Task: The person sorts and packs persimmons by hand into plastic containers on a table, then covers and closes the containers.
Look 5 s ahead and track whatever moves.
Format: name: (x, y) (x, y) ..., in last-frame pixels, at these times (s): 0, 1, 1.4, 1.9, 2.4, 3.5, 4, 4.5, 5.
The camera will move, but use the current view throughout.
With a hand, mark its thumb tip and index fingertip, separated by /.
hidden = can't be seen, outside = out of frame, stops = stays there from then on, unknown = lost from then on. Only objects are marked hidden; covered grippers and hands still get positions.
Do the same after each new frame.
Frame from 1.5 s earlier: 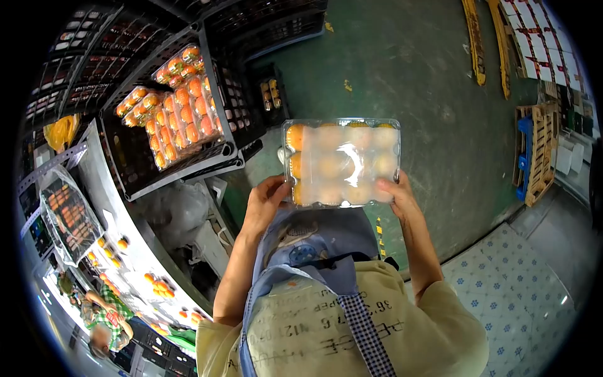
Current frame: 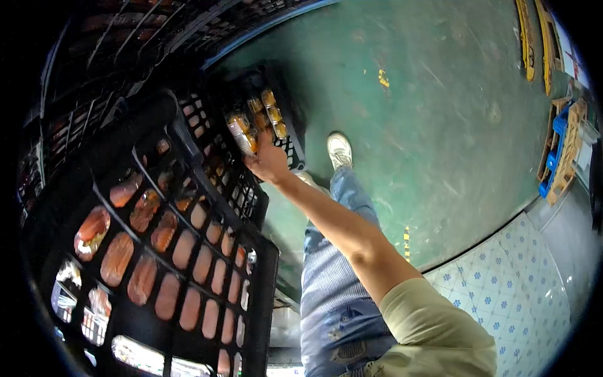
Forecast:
orange persimmon: hidden hidden hidden (222, 361) (222, 361) (222, 361) (222, 361) (222, 360) (235, 374)
left hand: (213, 355)/(197, 353) outside outside (282, 371)/(279, 368) (258, 371)/(256, 367) outside outside outside outside/(229, 376)
right hand: (247, 159)/(260, 137) (302, 172)/(300, 166) (444, 170)/(441, 164) (261, 313)/(257, 308) (217, 372)/(218, 372) (238, 375)/(237, 374) (225, 370)/(219, 370) (226, 371)/(219, 368) outside

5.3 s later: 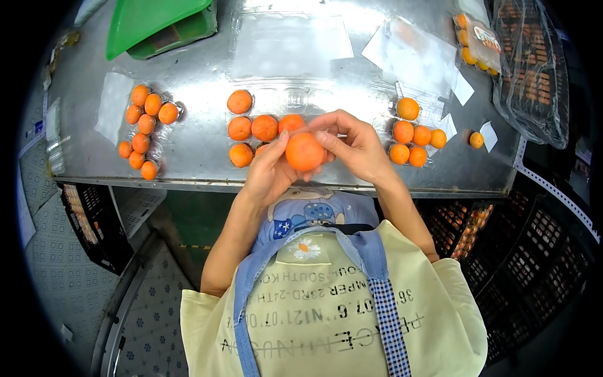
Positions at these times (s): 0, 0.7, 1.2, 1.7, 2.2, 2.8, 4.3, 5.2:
orange persimmon: (304, 152) (297, 161) (305, 163) (422, 108) hidden hidden hidden hidden
orange persimmon: (292, 124) (292, 124) (292, 124) (292, 124) (292, 124) (292, 129) (553, 86) hidden
left hand: (282, 128)/(317, 130) (278, 128)/(307, 139) (291, 130)/(317, 145) (303, 130)/(317, 133) (229, 135)/(239, 129) (224, 147)/(230, 140) (295, 164)/(302, 152) (230, 134)/(232, 125)
right hand: (318, 138)/(312, 127) (307, 175)/(302, 146) (310, 179)/(302, 150) (448, 121)/(433, 95) (443, 73)/(440, 61) (294, 141)/(286, 114) (576, 111)/(559, 85) (321, 168)/(319, 144)

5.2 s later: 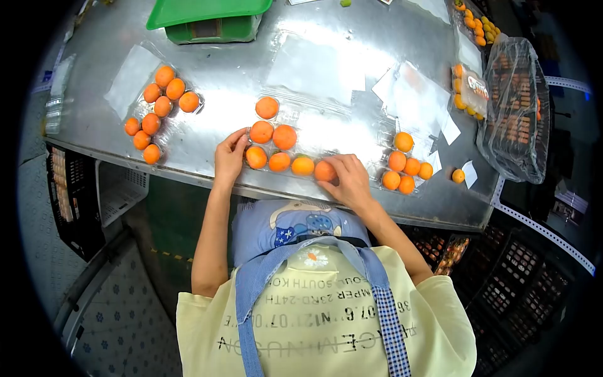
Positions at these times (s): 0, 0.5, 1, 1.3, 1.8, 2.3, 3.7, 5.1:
orange persimmon: (325, 171) (342, 169) (337, 169) (326, 171) (328, 167) (318, 163) (332, 168) (333, 178)
left hand: (246, 136)/(248, 129) (314, 160)/(320, 149) (324, 168)/(331, 155) (326, 169)/(333, 156) (311, 158)/(333, 157) (331, 181)/(320, 149) (327, 187)/(321, 143) (325, 182)/(339, 167)
right hand: (325, 181)/(329, 159) (343, 191)/(348, 150) (336, 180)/(336, 152) (344, 166)/(334, 158) (360, 157)/(349, 154) (344, 165)/(338, 154) (328, 186)/(341, 151) (337, 184)/(341, 155)

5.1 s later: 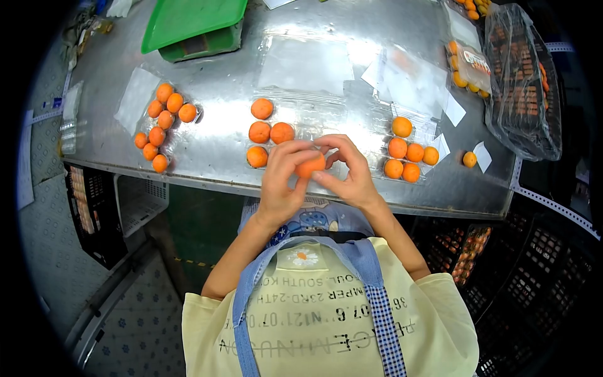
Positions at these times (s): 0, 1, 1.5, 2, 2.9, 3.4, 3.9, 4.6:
orange persimmon: (310, 165) (352, 161) (440, 142) (422, 131) (416, 132) stops
orange persimmon: (282, 133) (282, 133) (282, 133) (282, 133) (281, 134) (289, 134) (282, 153) (286, 161)
left hand: (306, 172)/(315, 154) (331, 165)/(331, 151) (331, 170)/(334, 164) (318, 168)/(322, 162) (245, 148)/(246, 139) (249, 151)/(247, 136) (284, 174)/(258, 137) (284, 179)/(265, 153)
right hand: (317, 171)/(318, 142) (348, 175)/(360, 146) (435, 150)/(446, 133) (424, 141)/(424, 122) (282, 144)/(279, 119) (282, 154)/(285, 116) (300, 162)/(294, 126) (286, 170)/(282, 148)

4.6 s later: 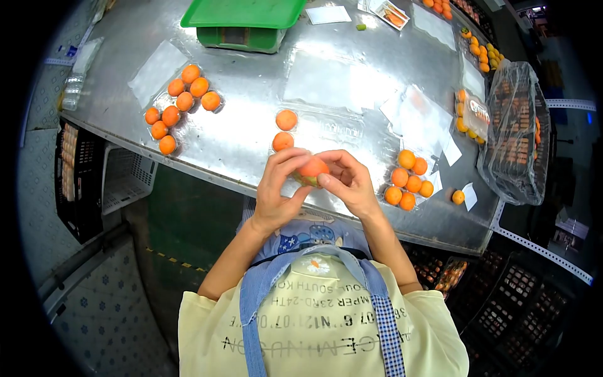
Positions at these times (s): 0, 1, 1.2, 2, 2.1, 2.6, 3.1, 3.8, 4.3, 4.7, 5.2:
orange persimmon: (314, 170) (323, 177) (315, 181) (220, 152) (208, 147) (159, 98) (159, 103) stops
left hand: (311, 186)/(305, 157) (323, 198)/(317, 156) (318, 201)/(316, 161) (211, 165)/(203, 130) (199, 161)/(190, 127) (145, 149)/(135, 137) (147, 152)/(143, 144) (152, 142)/(150, 134) (197, 137)/(200, 128) (239, 151)/(242, 142) (265, 154)/(268, 143)
right hand: (321, 177)/(318, 156) (341, 164)/(306, 166) (328, 174)/(300, 174) (210, 168)/(217, 136) (196, 160)/(202, 131) (151, 107)/(154, 86) (155, 107)/(153, 95) (257, 76)/(258, 68) (281, 122)/(290, 107) (287, 124)/(295, 110) (281, 126)/(285, 112)

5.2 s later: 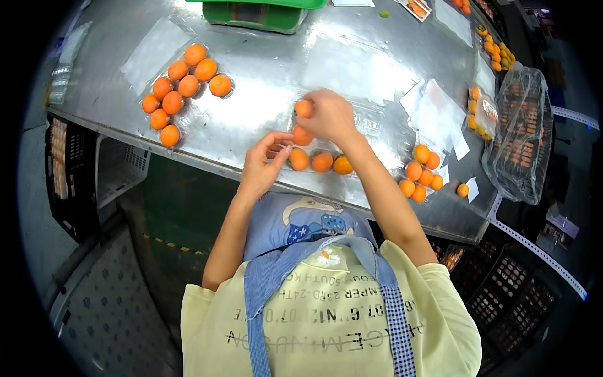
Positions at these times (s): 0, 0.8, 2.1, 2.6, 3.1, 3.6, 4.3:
orange persimmon: (304, 108) (325, 157) (321, 162) (324, 164) (325, 160) (322, 157) (313, 154)
left hand: (289, 149)/(291, 137) (317, 151)/(325, 141) (321, 163)/(327, 145) (312, 160)/(327, 139) (310, 150)/(334, 141) (335, 172)/(329, 143) (327, 168)/(318, 141)
right hand: (304, 117)/(307, 101) (333, 149)/(326, 142) (313, 181)/(323, 146) (317, 183)/(325, 147) (325, 176)/(339, 147) (345, 170)/(352, 145) (354, 166)/(358, 140)

